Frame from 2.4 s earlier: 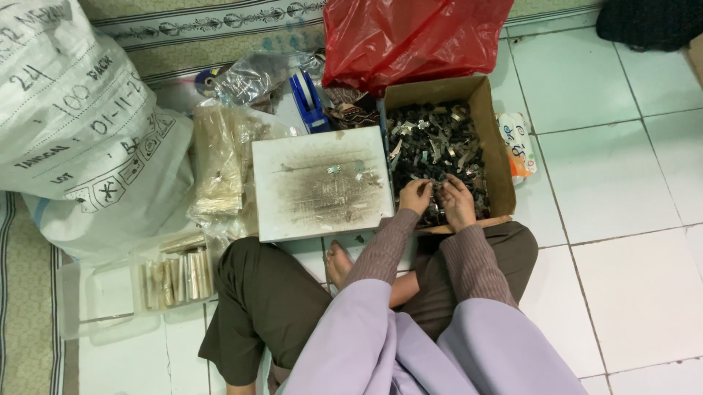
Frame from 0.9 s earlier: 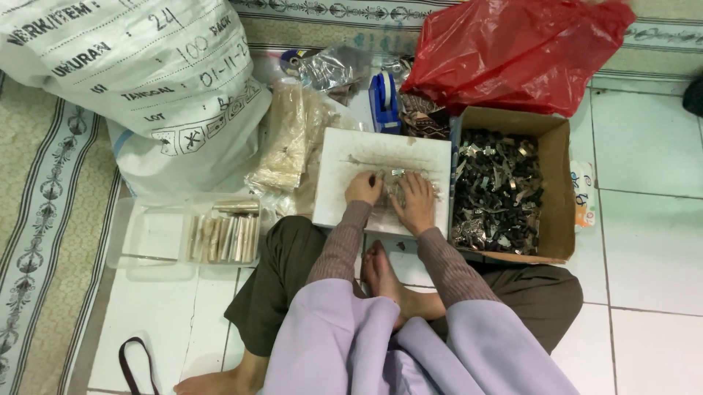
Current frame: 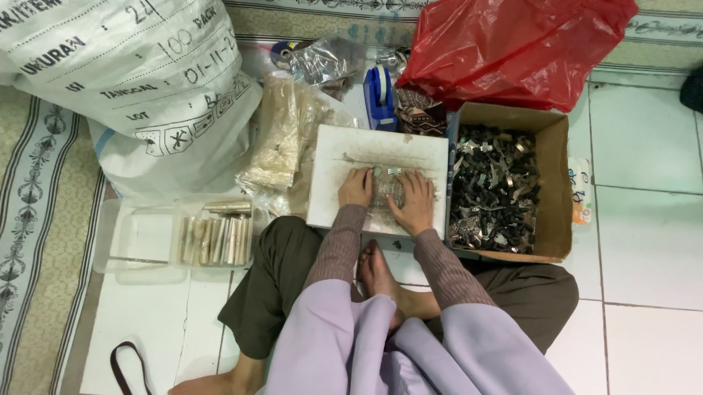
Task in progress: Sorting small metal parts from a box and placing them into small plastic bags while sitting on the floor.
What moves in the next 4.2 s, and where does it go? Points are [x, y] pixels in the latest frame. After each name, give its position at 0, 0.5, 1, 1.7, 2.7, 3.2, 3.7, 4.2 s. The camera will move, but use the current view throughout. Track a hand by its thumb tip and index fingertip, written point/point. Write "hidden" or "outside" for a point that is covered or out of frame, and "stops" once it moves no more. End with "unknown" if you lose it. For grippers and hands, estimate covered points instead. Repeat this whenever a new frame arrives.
small shiny metal clip: [370, 173] hidden hidden hidden [357, 167] stops
left hand: [371, 171]/[369, 169] [371, 172]/[366, 161] [378, 175]/[377, 170] [373, 175]/[366, 169] [464, 229]/[466, 226] [450, 238]/[452, 228] [445, 237]/[445, 236] [451, 242]/[449, 243]
right hand: [385, 194]/[397, 175] [386, 194]/[397, 176] [385, 195]/[396, 175] [392, 191]/[404, 174] [461, 229]/[463, 227] [462, 234]/[468, 221] [465, 237]/[473, 223] [466, 238]/[468, 234]

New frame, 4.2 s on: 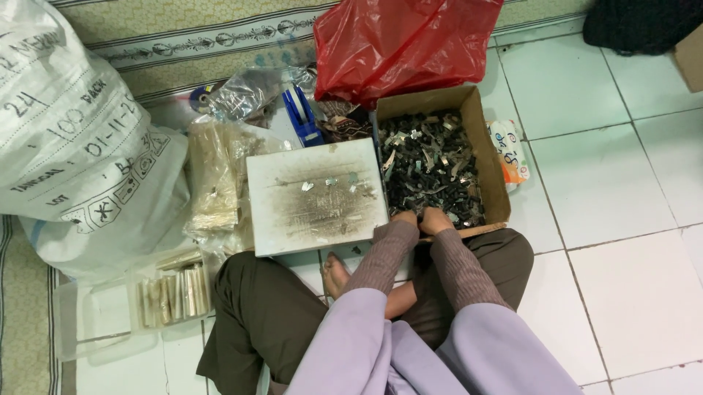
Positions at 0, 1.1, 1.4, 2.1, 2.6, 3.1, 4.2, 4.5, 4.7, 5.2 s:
left hand: [407, 234]/[406, 235] [416, 197]/[418, 201] [422, 187]/[420, 187] [418, 183]/[421, 185] [413, 222]/[411, 209] [420, 231]/[415, 210] [426, 190]/[420, 186] [421, 210]/[417, 196] [412, 223]/[406, 203] [406, 213]/[404, 208]
right hand: [423, 226]/[425, 221] [427, 199]/[430, 199] [434, 193]/[435, 186] [444, 189]/[443, 188] stops

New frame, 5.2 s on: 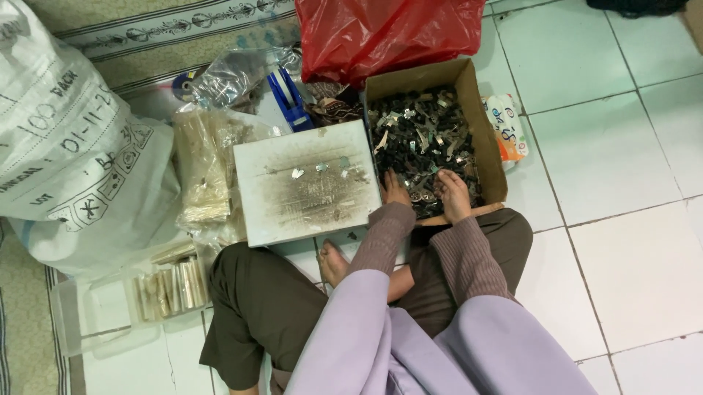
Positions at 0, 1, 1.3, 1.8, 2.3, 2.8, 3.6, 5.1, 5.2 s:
small silver metal piece: [438, 173] [431, 176] [430, 176] [436, 175] [422, 179] [360, 190] [348, 199] [352, 182] [352, 181]
small bluish metal piece: hidden [423, 174] [421, 176] [425, 175] [414, 182] [361, 193] [343, 208] stops
left hand: [402, 197]/[400, 192] [423, 174]/[418, 173] [428, 178]/[422, 177] [429, 182]/[425, 178] [415, 192]/[414, 178] [362, 196]/[359, 191] [344, 214]/[340, 211] [341, 215]/[337, 205] [341, 215]/[337, 206]
right hand: [440, 172]/[439, 170] [431, 177]/[431, 175] [430, 178]/[429, 175] [440, 174]/[438, 170] [424, 176]/[423, 175] [366, 185]/[361, 185] [362, 200]/[359, 193] [355, 184]/[355, 180] [356, 184]/[355, 179]

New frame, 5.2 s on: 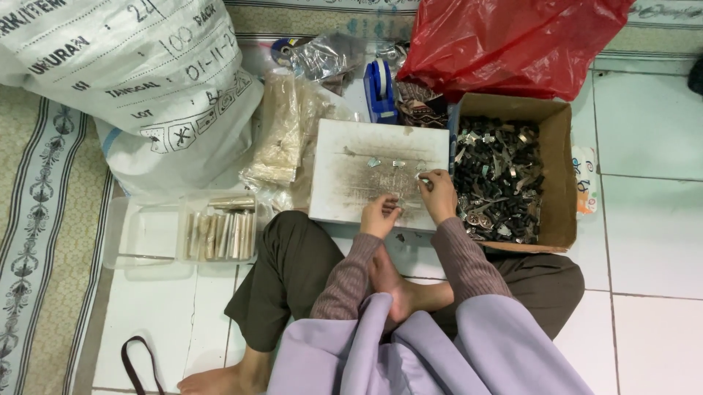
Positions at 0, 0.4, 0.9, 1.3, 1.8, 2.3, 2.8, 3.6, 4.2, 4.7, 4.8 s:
small bluish metal piece: [398, 204] [401, 202] [396, 186] [395, 179] stops
left hand: [398, 208]/[395, 199] [402, 208]/[399, 203] [398, 191]/[394, 185] [399, 179]/[392, 179] [487, 219]/[486, 206] [468, 232]/[459, 222] [475, 243]/[456, 219] [462, 235]/[459, 227] [485, 201]/[482, 198] [478, 198]/[477, 192] [465, 193]/[462, 189]
right hand: [421, 183]/[420, 178] [429, 182]/[424, 174] [455, 182]/[450, 175] [499, 200]/[497, 196] [473, 219]/[472, 210] [470, 221]/[470, 212] [465, 223]/[466, 216] [472, 207]/[472, 205] [495, 199]/[492, 196] [482, 190]/[482, 187] [472, 184]/[474, 180]

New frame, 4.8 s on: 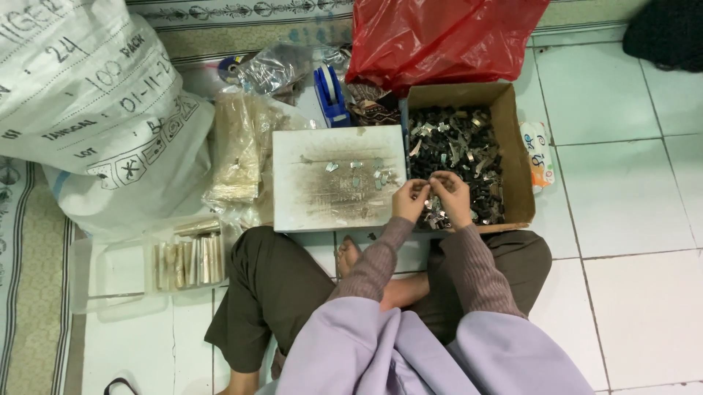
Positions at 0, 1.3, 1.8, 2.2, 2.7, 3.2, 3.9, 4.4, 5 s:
left hand: [427, 188]/[424, 184] [358, 191]/[355, 187] [391, 188]/[383, 176] [430, 213]/[427, 199] [429, 213]/[421, 203] [426, 218]/[423, 221] [425, 205]/[430, 209] [452, 182]/[446, 177] [436, 174]/[440, 175]
right hand: [431, 179]/[433, 174] [372, 183]/[375, 181] [457, 171]/[470, 163] [437, 202]/[436, 198] [433, 203]/[439, 189] [434, 203]/[431, 191] [436, 202]/[432, 199] [455, 184]/[454, 180] [468, 184]/[466, 178]

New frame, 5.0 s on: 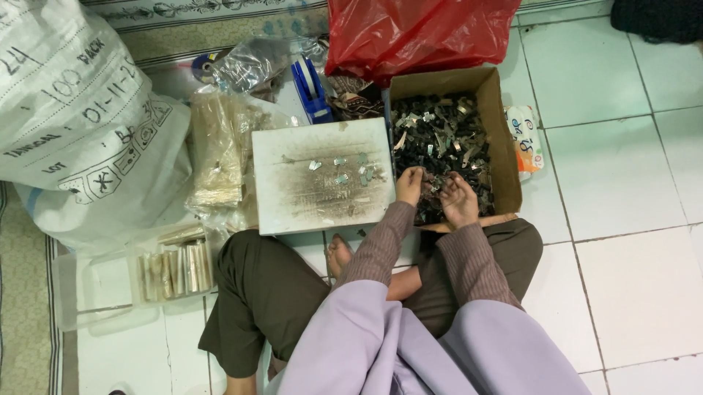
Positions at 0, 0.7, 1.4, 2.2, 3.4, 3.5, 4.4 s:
small dark metal piece: hidden hidden hidden hidden [428, 175] [428, 176] [433, 194]
left hand: [423, 170]/[427, 170] [417, 217]/[415, 202] [421, 211]/[416, 193] [423, 202]/[422, 193] [427, 178]/[426, 172] [426, 179]/[424, 173] [433, 199]/[428, 199]
right hand: [456, 178]/[454, 172] [424, 194]/[420, 194] [424, 198]/[423, 190] [431, 200]/[432, 203] [427, 184]/[431, 179] [426, 185]/[430, 179] [441, 200]/[445, 187]

